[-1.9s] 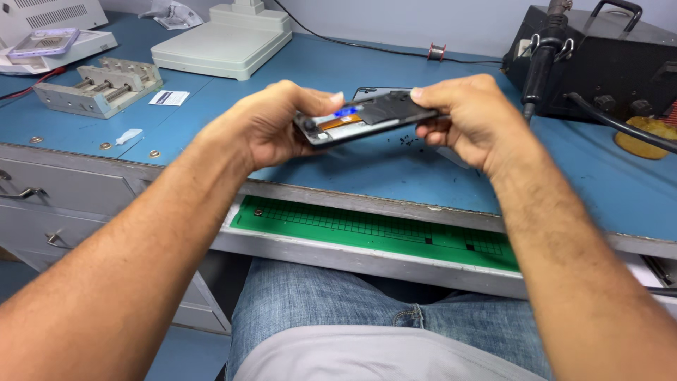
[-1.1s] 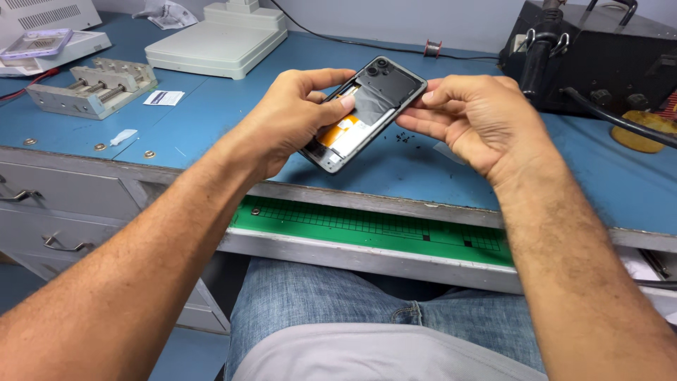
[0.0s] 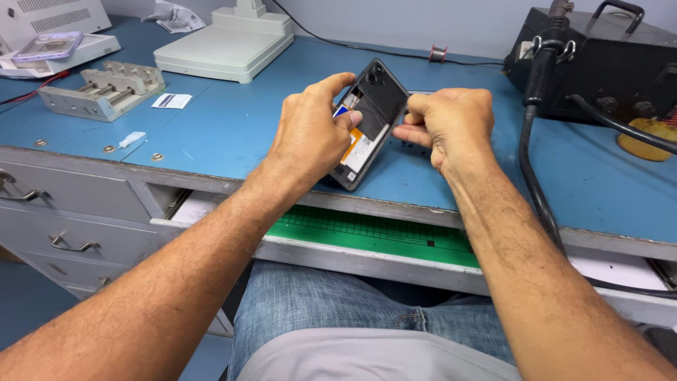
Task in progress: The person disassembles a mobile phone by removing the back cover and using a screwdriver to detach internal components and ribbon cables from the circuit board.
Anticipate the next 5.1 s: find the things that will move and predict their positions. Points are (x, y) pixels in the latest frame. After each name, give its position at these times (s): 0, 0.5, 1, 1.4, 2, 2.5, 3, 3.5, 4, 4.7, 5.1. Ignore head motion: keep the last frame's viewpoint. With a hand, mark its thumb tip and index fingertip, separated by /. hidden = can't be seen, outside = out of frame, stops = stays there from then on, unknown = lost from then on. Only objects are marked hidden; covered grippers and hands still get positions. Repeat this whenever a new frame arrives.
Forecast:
opened smartphone body: (366, 125) (358, 125) (346, 144) (344, 150) (346, 152) (348, 154) (334, 148) (333, 156) (332, 158) (329, 154) (311, 140)
black phone midframe: (372, 112) (365, 112) (353, 133) (352, 137) (353, 141) (354, 143) (341, 139) (341, 146) (339, 147) (335, 142) (318, 127)
small SIM tray: hidden hidden hidden hidden hidden hidden hidden hidden hidden (374, 104) (410, 103)
left hand: (354, 118)/(346, 80) (351, 113)/(345, 88) (368, 94)/(346, 77) (364, 100)/(357, 88) (389, 111)/(366, 71) (390, 115)/(374, 89) (363, 84)/(350, 76) (362, 91)/(348, 87) (358, 93)/(361, 89) (346, 88)/(350, 86) (318, 70)/(326, 72)
right hand: (413, 107)/(413, 109) (405, 101)/(404, 98) (395, 98)/(395, 106) (392, 97)/(387, 96) (398, 100)/(404, 107) (395, 94)/(404, 101) (387, 92)/(386, 99) (395, 104)/(397, 114) (403, 110)/(402, 116) (388, 103)/(388, 101) (422, 103)/(418, 104)

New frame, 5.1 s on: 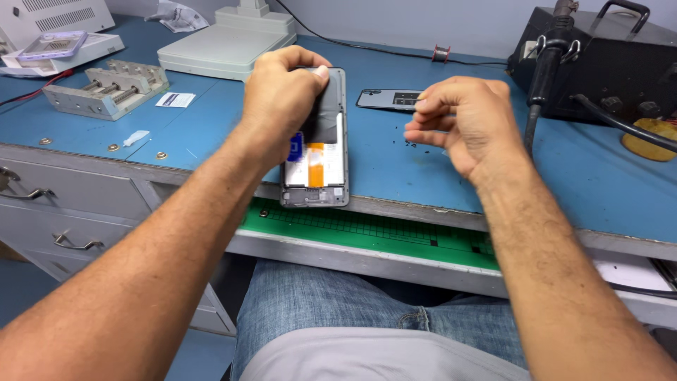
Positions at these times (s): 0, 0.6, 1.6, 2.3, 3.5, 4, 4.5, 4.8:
opened smartphone body: (315, 140) (336, 137) (361, 132) (372, 150) (371, 140) (367, 135) (361, 128) (363, 125)
black phone midframe: (322, 127) (330, 124) (356, 117) (374, 127) (470, 139) (453, 173) stops
small SIM tray: (415, 104) hidden hidden hidden (406, 135) (406, 135) hidden hidden
black speaker module: hidden hidden hidden hidden (371, 192) (369, 179) (367, 168) (368, 163)
small blue charging board: hidden hidden hidden hidden (402, 187) (401, 171) (397, 161) (399, 155)
left hand: (323, 70)/(330, 71) (311, 77)/(322, 78) (373, 135)/(333, 79) (339, 70)/(366, 88) (353, 126)/(344, 80) (345, 125)/(342, 83) (339, 116)/(336, 74) (337, 116)/(331, 78)
right hand: (427, 103)/(422, 105) (342, 163)/(376, 127) (392, 137)/(393, 135) (398, 122)/(408, 125) (490, 141)/(502, 148) (463, 128)/(466, 123) (406, 129)/(394, 137) (408, 125)/(395, 133)

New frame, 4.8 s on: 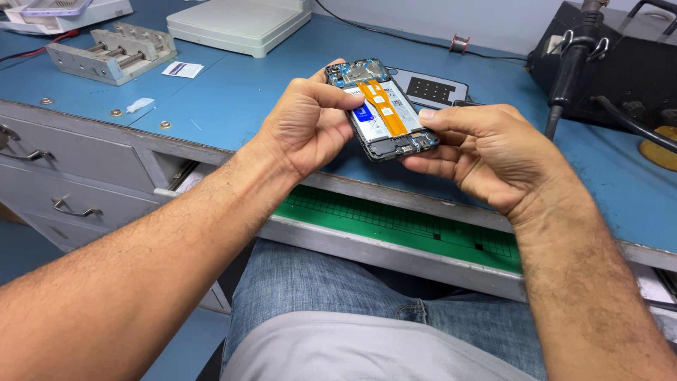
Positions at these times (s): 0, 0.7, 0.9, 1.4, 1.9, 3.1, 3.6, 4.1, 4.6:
opened smartphone body: (381, 109) (400, 82) (402, 80) (362, 76) (384, 102) (379, 120) (376, 125) (381, 128) (389, 131)
black speaker module: (383, 148) hidden hidden hidden (453, 93) (443, 121) (441, 131) (442, 131) (446, 122)
small blue charging board: (416, 143) hidden hidden hidden (447, 76) (441, 94) (445, 107) (440, 105) (447, 106)
left hand: (355, 97)/(350, 58) (365, 89)/(378, 120) (366, 90)/(383, 127) (353, 74)/(288, 40) (350, 54)/(370, 77) (365, 99)/(373, 87) (369, 106)/(379, 90) (363, 105)/(368, 105) (376, 107)/(386, 101)
right hand: (430, 111)/(414, 120) (459, 39)/(439, 66) (462, 34)/(440, 62) (420, 75)/(422, 80) (453, 106)/(461, 75) (448, 118)/(453, 101) (440, 139)/(450, 133) (455, 127)/(455, 112) (453, 122)/(458, 116)

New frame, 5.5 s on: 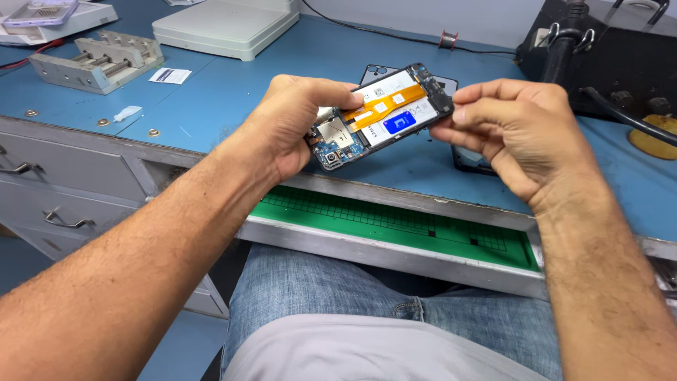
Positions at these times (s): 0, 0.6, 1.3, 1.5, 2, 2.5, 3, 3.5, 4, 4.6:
opened smartphone body: (381, 116) (387, 111) (392, 99) (398, 103) (381, 129) (353, 168) (358, 163) (349, 161) stops
black phone midframe: (469, 159) (469, 159) (469, 159) (469, 159) (469, 159) (469, 159) (469, 159) (469, 159) (504, 89) (490, 96)
yellow screwdriver with green cap: hidden (483, 142) (483, 142) (483, 142) (483, 142) (483, 142) (483, 142) (483, 142) (483, 142) (473, 111)
black speaker module: (440, 102) (444, 77) (447, 56) (449, 59) (433, 97) (408, 127) (417, 119) (400, 120) (405, 122) (411, 122)
small blue charging board: (426, 80) (430, 57) (439, 40) (443, 45) (420, 85) (383, 116) (391, 105) (375, 108) (381, 110) (386, 105)
left hand: (356, 94)/(362, 96) (375, 97)/(388, 89) (381, 91)/(394, 79) (388, 93)/(397, 81) (376, 101)/(378, 119) (372, 126)/(368, 153) (378, 124)/(379, 134) (365, 126)/(365, 146) (368, 124)/(369, 145) (371, 125)/(371, 137)
right hand: (459, 110)/(456, 102) (445, 86)/(453, 72) (457, 57)/(457, 47) (458, 61)/(459, 49) (447, 110)/(452, 99) (434, 121)/(419, 116) (440, 114)/(432, 111) (460, 139)/(504, 113) (484, 107)/(541, 78) (475, 118)/(473, 116)

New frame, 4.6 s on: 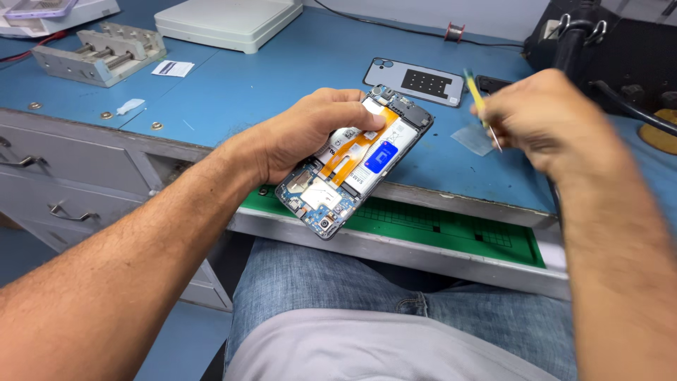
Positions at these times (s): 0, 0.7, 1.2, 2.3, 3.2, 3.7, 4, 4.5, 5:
yellow screwdriver with green cap: (480, 106) (531, 87) (498, 98) (496, 111) (488, 102) (462, 111) (459, 112) (456, 111) (453, 110)
left hand: (376, 120)/(376, 132) (377, 125)/(380, 134) (379, 125)/(384, 127) (387, 127)/(396, 126) (383, 126)/(387, 138) (388, 126)/(390, 137) (390, 126)/(392, 136) (385, 121)/(391, 107) (382, 121)/(390, 114)
right hand: (482, 113)/(480, 111) (487, 96)/(494, 87) (451, 103)/(459, 100) (483, 108)/(473, 113) (443, 120)/(451, 123) (420, 132)/(428, 133) (420, 133)/(432, 131) (421, 132)/(433, 132) (423, 126)/(431, 134)

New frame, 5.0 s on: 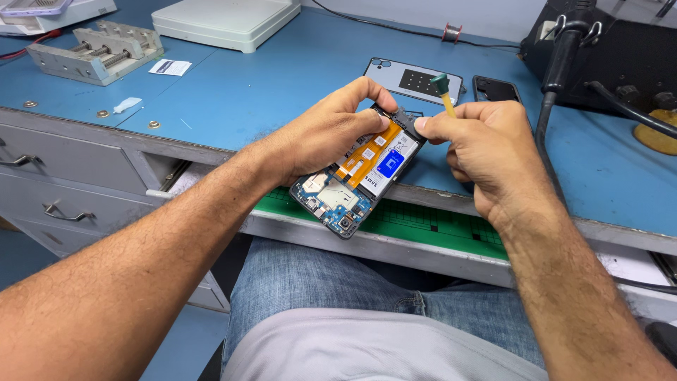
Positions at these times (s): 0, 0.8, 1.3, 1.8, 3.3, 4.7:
yellow screwdriver with green cap: (450, 109) (458, 107) (511, 115) (474, 101) (432, 101) (472, 99)
black speaker module: (409, 124) (416, 120) (460, 135) hidden hidden hidden
left hand: (380, 120)/(388, 113) (385, 120)/(391, 114) (388, 121)/(390, 107) (386, 113)/(393, 124) (394, 140)/(407, 110) (389, 132)/(404, 109)
right hand: (420, 125)/(428, 133) (429, 116)/(436, 131) (475, 127)/(479, 140) (430, 119)/(432, 110) (403, 120)/(405, 125) (423, 124)/(426, 116)

